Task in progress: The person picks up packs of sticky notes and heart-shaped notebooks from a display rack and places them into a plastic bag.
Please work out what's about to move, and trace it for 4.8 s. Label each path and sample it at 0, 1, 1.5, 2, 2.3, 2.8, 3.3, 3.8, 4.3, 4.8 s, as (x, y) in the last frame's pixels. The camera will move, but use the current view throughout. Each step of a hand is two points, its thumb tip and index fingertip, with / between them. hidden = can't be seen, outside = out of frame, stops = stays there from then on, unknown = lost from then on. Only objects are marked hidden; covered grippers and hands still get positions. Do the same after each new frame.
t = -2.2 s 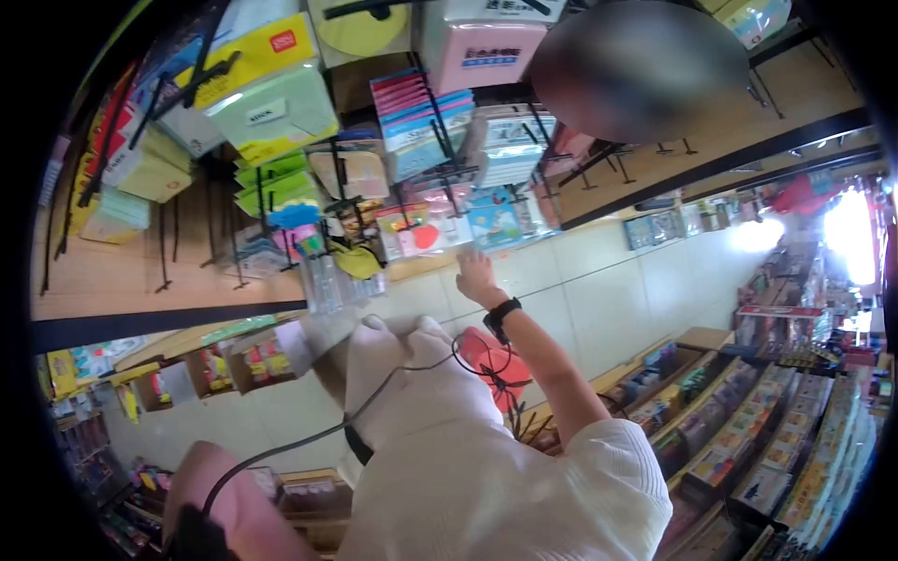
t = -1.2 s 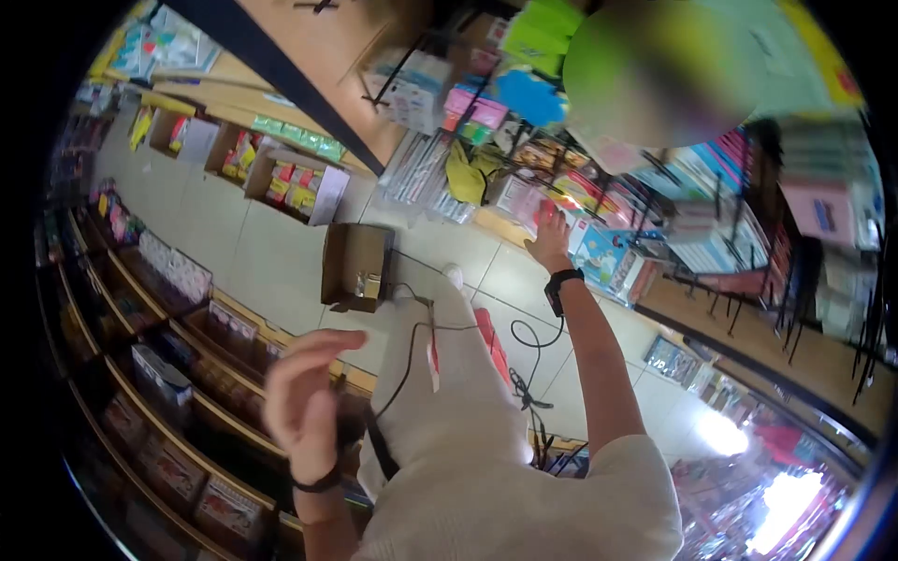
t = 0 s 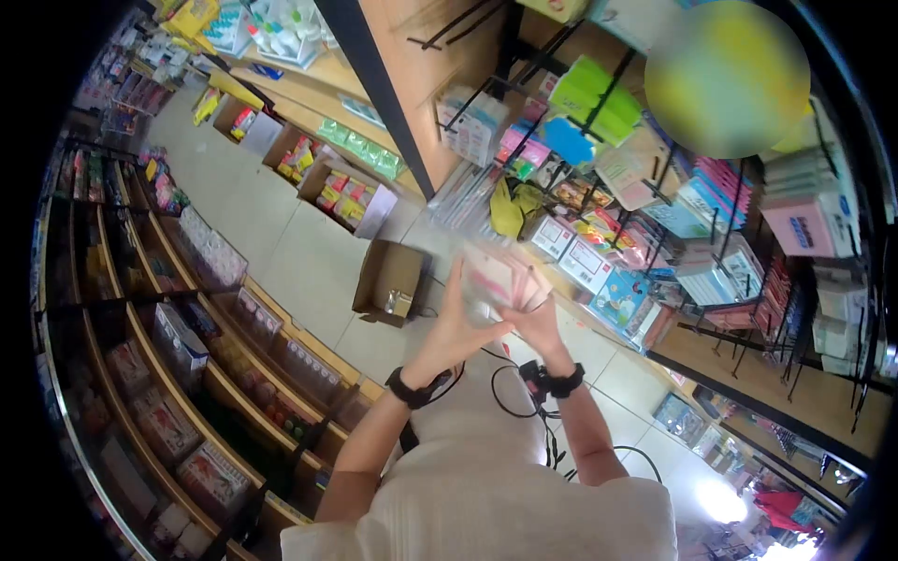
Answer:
stack of heart sticky note packs: (502, 278) (451, 203) (420, 141) (382, 128) (401, 131) (436, 121) (420, 120) (435, 124) (439, 114) (423, 106)
heart sticky note pack: hidden (548, 235) (492, 171) (506, 102) (513, 109) (520, 56) (520, 56) hidden hidden hidden
heart sticky note pack: hidden hidden hidden hidden hidden hidden (506, 83) (522, 58) (516, 25) (516, 25)
heart sticky note pack: hidden hidden hidden hidden hidden hidden hidden hidden (469, 132) (507, 114)
left hand: (500, 318)/(468, 256) (466, 243)/(482, 200) (421, 172)/(440, 141) (365, 151)/(379, 119) (383, 153)/(399, 118) (431, 142)/(443, 117) (427, 134)/(432, 120) (434, 141)/(439, 119) (438, 122)/(456, 121) (426, 113)/(439, 108)
right hand: (501, 301)/(512, 261) (538, 257)/(581, 220) (501, 193)/(534, 179) (520, 119)/(540, 116) (526, 121)/(546, 118) (510, 136)/(536, 119) (528, 126)/(540, 126) (533, 108)/(546, 122) (487, 138)/(503, 136) (524, 131)/(518, 138)

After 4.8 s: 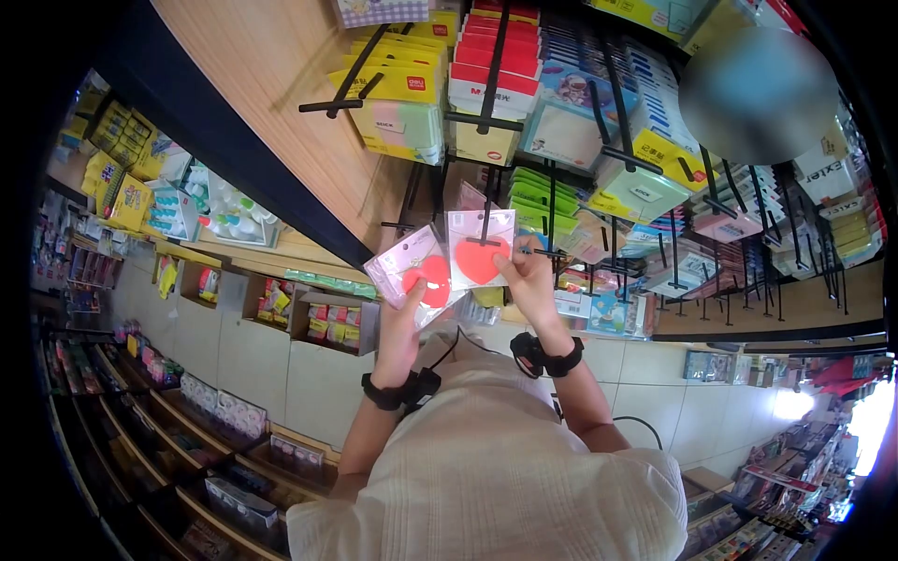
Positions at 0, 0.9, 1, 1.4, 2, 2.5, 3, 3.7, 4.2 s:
stack of heart sticky note packs: (415, 273) (428, 281) (429, 282) (431, 280) (433, 267) (410, 275) (414, 277) (427, 274) (404, 272)
heart sticky note pack: (480, 250) (472, 205) (474, 205) (481, 201) (483, 196) hidden hidden hidden hidden
heart sticky note pack: hidden hidden hidden hidden (466, 272) (481, 250) (486, 228) (483, 201) hidden
heart sticky note pack: hidden hidden hidden hidden hidden hidden hidden (476, 266) (482, 244)
left hand: (421, 279)/(422, 263) (431, 284)/(428, 268) (429, 285)/(427, 268) (433, 285)/(434, 269) (435, 267)/(452, 260) (403, 268)/(415, 263) (397, 273)/(415, 263) (426, 272)/(445, 267) (391, 273)/(401, 261)
right hand: (496, 255)/(493, 260) (490, 221)/(498, 228) (491, 222)/(497, 230) (496, 224)/(505, 208) (484, 260)/(495, 251) (498, 245)/(509, 241) (500, 232)/(513, 230) (496, 260)/(502, 263) (502, 244)/(512, 244)

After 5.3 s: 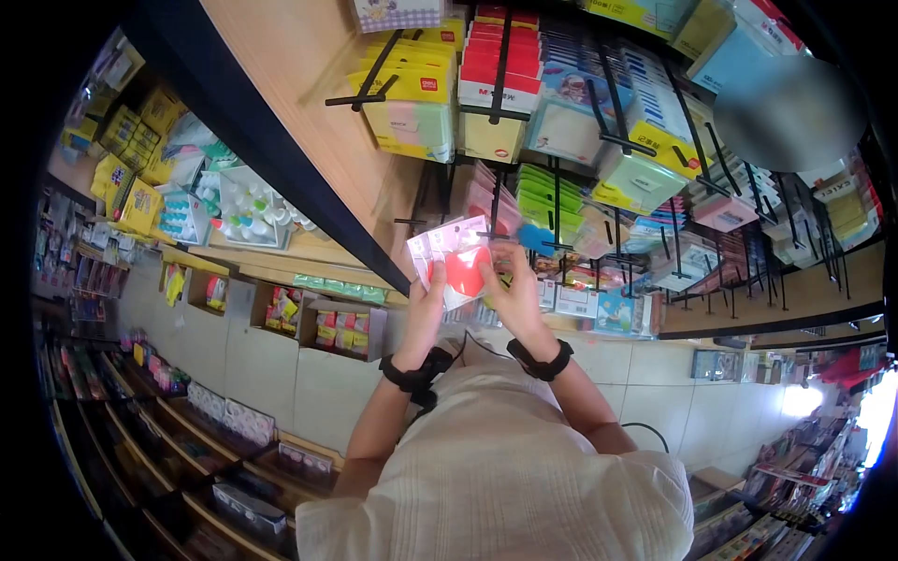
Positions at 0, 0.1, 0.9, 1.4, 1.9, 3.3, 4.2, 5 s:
stack of heart sticky note packs: (438, 261) (436, 260) (425, 268) (422, 270) (426, 268) (452, 270) (490, 231) (488, 209)
heart sticky note pack: (463, 265) (465, 266) (486, 251) (495, 244) (496, 241) (494, 208) hidden hidden
left hand: (435, 260)/(454, 262) (431, 259)/(452, 264) (408, 265)/(434, 263) (401, 264)/(423, 265) (403, 263)/(426, 265) (461, 270)/(460, 267) (489, 256)/(478, 217) (515, 247)/(516, 201)
right hand: (483, 262)/(494, 245) (486, 261)/(497, 246) (516, 253)/(516, 246) (523, 251)/(523, 244) (521, 252)/(515, 228) (505, 259)/(512, 234) (505, 253)/(506, 211) (533, 263)/(550, 227)

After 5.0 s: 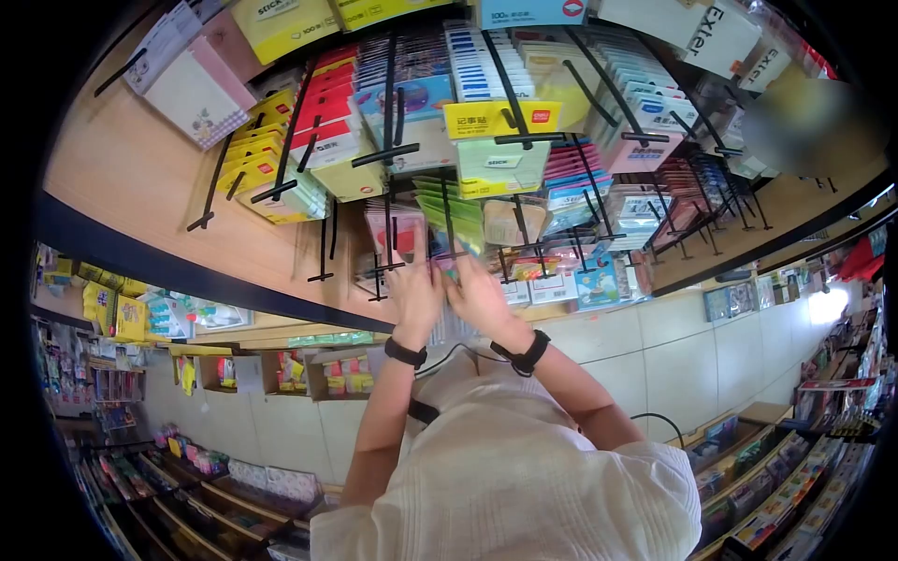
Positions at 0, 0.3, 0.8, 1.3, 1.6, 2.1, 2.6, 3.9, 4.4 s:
bunch of kraft note pads in clear bags: hidden hidden hidden (447, 426) (447, 426) (444, 427) (449, 426) (360, 478) (407, 430)
left hand: (435, 264)/(416, 222) (444, 299)/(425, 260) (417, 397)/(406, 383) (418, 471)/(426, 470) (435, 449)/(435, 448) (451, 426)/(455, 428) (449, 425)/(454, 424) (371, 490)/(348, 488) (418, 448)/(380, 423)
right hand: (453, 275)/(457, 235) (456, 295)/(451, 269) (424, 386)/(413, 379) (416, 443)/(411, 442) (435, 423)/(434, 421) (437, 429)/(441, 427) (444, 429)/(444, 425) (370, 479)/(354, 459) (423, 439)/(414, 396)

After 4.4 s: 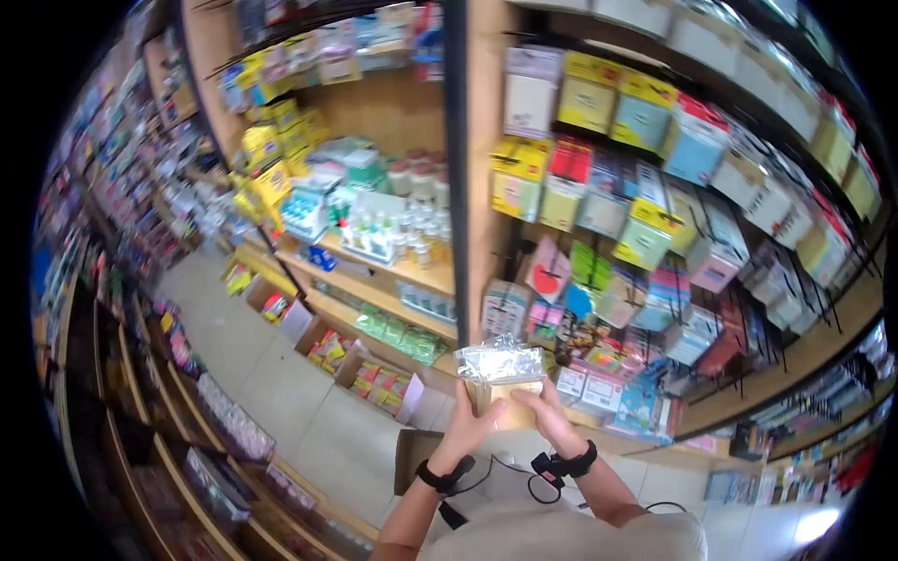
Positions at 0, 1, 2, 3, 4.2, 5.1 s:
bunch of kraft note pads in clear bags: (502, 381) (490, 354) (478, 373) (568, 357) (561, 346) (578, 387)
yellow cloth: (531, 370) (531, 370) (524, 367) (596, 356) stops
left hand: (502, 400)/(479, 371) (494, 368)/(480, 348) (479, 378)/(468, 374) (566, 365)/(559, 350) (579, 371)/(550, 347) (575, 412)/(578, 382)
right hand: (516, 390)/(518, 364) (551, 370)/(547, 370) (525, 358)/(524, 355) (599, 350)/(578, 347) (585, 362)/(592, 343) (595, 365)/(596, 348)

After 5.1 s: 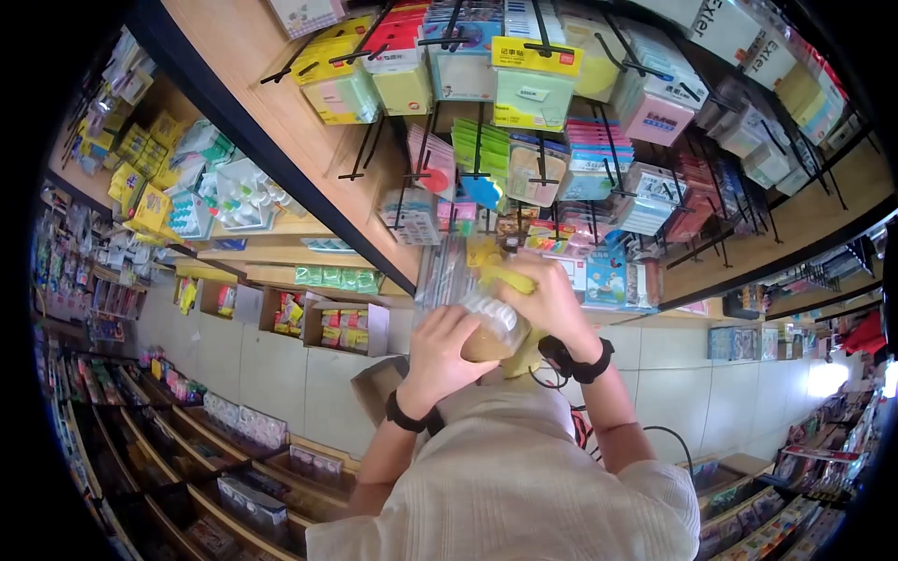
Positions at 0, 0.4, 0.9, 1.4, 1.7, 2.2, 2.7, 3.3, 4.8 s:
bunch of kraft note pads in clear bags: (484, 320) (460, 287) (446, 267) (443, 270) (464, 280) (476, 293) (469, 293) (475, 305) (418, 298)
yellow cloth: (502, 273) (530, 279) (484, 280) (522, 303) (549, 286) (541, 286) (537, 280) (528, 331) (449, 260)
left hand: (492, 348)/(481, 314) (472, 301)/(442, 279) (450, 277)/(432, 265) (426, 276)/(414, 260) (430, 289)/(438, 265) (463, 307)/(465, 280) (444, 310)/(459, 280) (447, 307)/(466, 285) (400, 297)/(395, 293)
right hand: (503, 282)/(499, 259) (524, 275)/(528, 252) (487, 323)/(472, 296) (526, 321)/(513, 303) (565, 273)/(552, 246) (528, 301)/(515, 272) (552, 258)/(525, 244) (499, 277)/(483, 288) (436, 303)/(443, 273)

